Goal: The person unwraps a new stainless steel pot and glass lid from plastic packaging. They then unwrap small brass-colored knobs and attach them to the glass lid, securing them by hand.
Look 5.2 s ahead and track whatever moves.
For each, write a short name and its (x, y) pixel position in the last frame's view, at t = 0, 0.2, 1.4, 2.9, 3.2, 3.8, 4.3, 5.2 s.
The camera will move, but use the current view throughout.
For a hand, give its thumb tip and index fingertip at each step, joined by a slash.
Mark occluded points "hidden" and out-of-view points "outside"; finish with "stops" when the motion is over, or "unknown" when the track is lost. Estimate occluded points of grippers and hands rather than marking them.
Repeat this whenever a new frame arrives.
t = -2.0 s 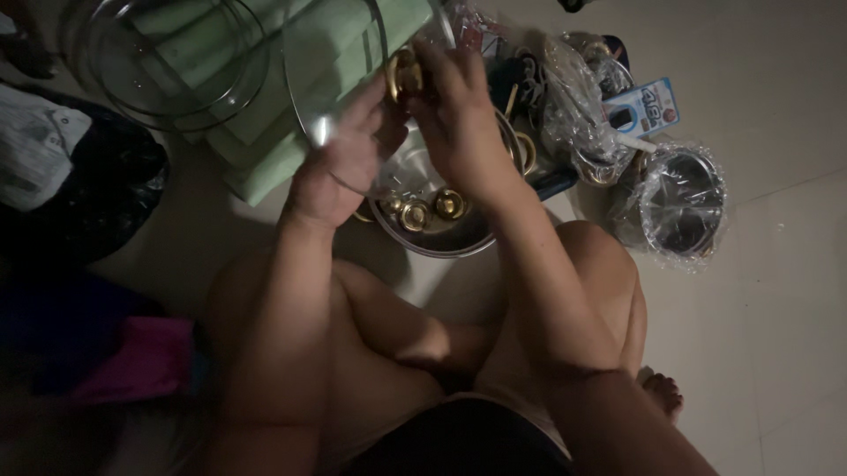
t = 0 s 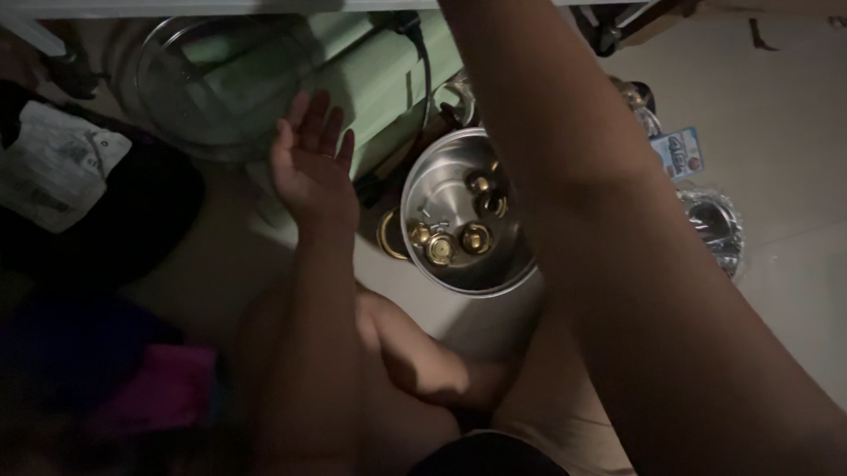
glass lid with steel rim: (222, 86) (222, 86) (356, 116) (473, 125) (426, 106) (408, 98) (415, 113) (417, 110)
left hand: (281, 130)/(302, 98) (284, 137)/(289, 111) (259, 141)/(251, 121) (415, 144)/(434, 114) (360, 120)/(388, 102) (334, 112)/(367, 98) (347, 115)/(380, 101) (346, 114)/(382, 99)

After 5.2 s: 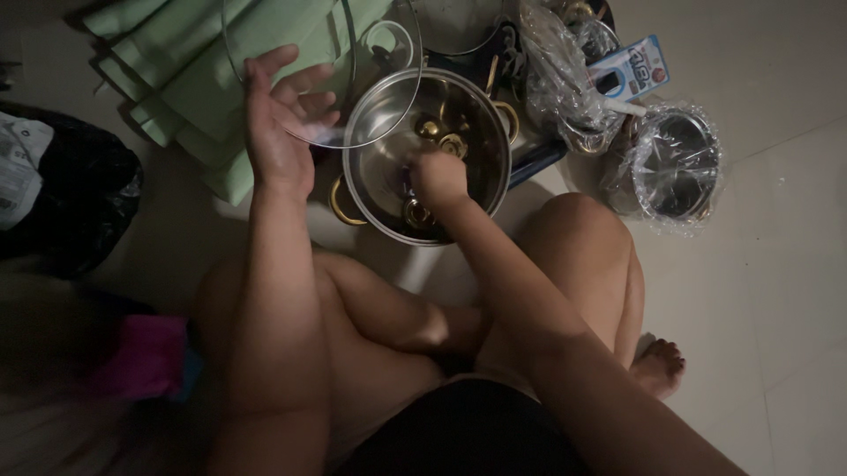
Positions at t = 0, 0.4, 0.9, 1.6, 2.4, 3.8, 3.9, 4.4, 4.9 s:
glass lid with steel rim: (322, 53) (324, 55) (327, 57) (373, 88) (371, 87) (394, 59) (392, 62) (339, 64) (333, 79)
left hand: (247, 69)/(291, 51) (249, 68)/(293, 52) (247, 69)/(294, 55) (294, 80)/(341, 81) (291, 77)/(341, 79) (362, 112)/(364, 82) (365, 116)/(352, 64) (354, 119)/(346, 50) (339, 127)/(340, 55)
right hand: (417, 166)/(412, 164) (422, 155)/(426, 143) (415, 189)/(412, 183) (384, 90)/(386, 73) (386, 92)/(384, 71) (394, 93)/(377, 67) (392, 96)/(377, 68) (380, 103)/(368, 65) (376, 112)/(367, 70)

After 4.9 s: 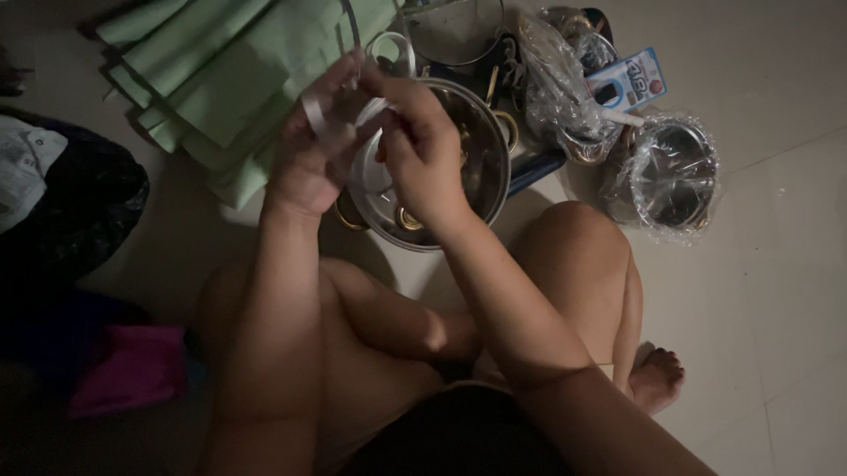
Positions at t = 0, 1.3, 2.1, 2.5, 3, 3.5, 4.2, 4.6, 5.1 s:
glass lid with steel rim: (347, 86) (414, 104) (372, 73) stops
small brass knob: hidden hidden (480, 76) (393, 74) (413, 74) (420, 70) (429, 66) (421, 68) (398, 74)
small silver screw: hidden (422, 107) (388, 74) (390, 80) (393, 88) (396, 94) (404, 91) (405, 90) hidden
left hand: (351, 134)/(354, 63) (350, 110)/(361, 107) (324, 100)/(330, 94) (324, 102)/(330, 87) stops
right hand: (388, 119)/(380, 77) (524, 90)/(445, 64) (475, 90)/(486, 61) (411, 99)/(395, 48) (402, 68)/(408, 53) (404, 72)/(423, 57) (428, 82)/(425, 50) (424, 90)/(422, 51) (411, 96)/(400, 48)

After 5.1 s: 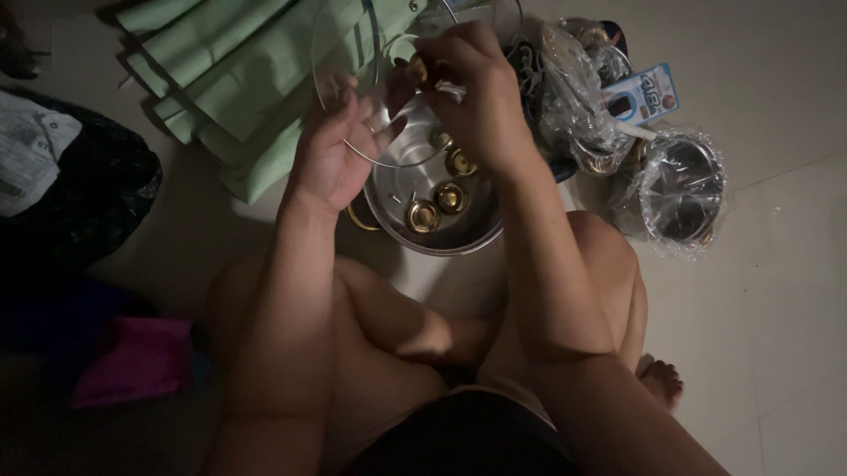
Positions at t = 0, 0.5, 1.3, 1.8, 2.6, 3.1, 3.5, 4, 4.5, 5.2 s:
small brass knob: (420, 70) (426, 68) (419, 68) (422, 68) (420, 67) (420, 75) (431, 69) (419, 64) (437, 67) (425, 67)
right hand: (432, 93)/(424, 44) (405, 82)/(454, 77) (408, 90)/(423, 49) (414, 85)/(415, 43) (415, 91)/(423, 28) (414, 94)/(413, 52) (409, 84)/(451, 57) (417, 87)/(431, 24) (442, 96)/(443, 41) (424, 92)/(415, 39)

